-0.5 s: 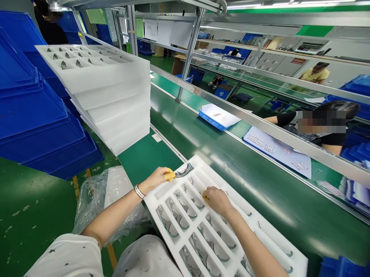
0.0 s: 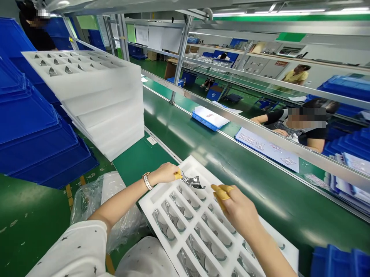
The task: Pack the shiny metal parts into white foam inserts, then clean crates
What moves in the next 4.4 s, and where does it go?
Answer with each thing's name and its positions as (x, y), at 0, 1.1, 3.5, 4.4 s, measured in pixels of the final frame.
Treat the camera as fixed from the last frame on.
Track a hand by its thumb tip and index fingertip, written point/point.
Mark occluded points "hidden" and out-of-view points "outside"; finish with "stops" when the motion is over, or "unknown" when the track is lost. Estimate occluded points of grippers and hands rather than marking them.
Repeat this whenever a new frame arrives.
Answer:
shiny curved metal part: (193, 182) (196, 181) (205, 190) (205, 190)
shiny curved metal part: hidden hidden (251, 203) (171, 178)
left hand: (178, 177)/(177, 181) (183, 176)/(188, 175) (224, 202)/(224, 208) (162, 184)/(162, 189)
right hand: (218, 194)/(212, 188) (210, 188)/(205, 190) unknown

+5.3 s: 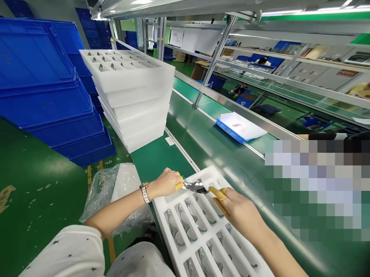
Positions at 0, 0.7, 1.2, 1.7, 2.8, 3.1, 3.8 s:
shiny curved metal part: (195, 185) (177, 193) (178, 196) (173, 192) (179, 202) stops
left hand: (181, 183)/(177, 188) (165, 196)/(167, 187) (169, 197)/(172, 192) (169, 196)/(171, 189) unknown
right hand: (221, 197)/(221, 202) (193, 186)/(193, 194) unknown

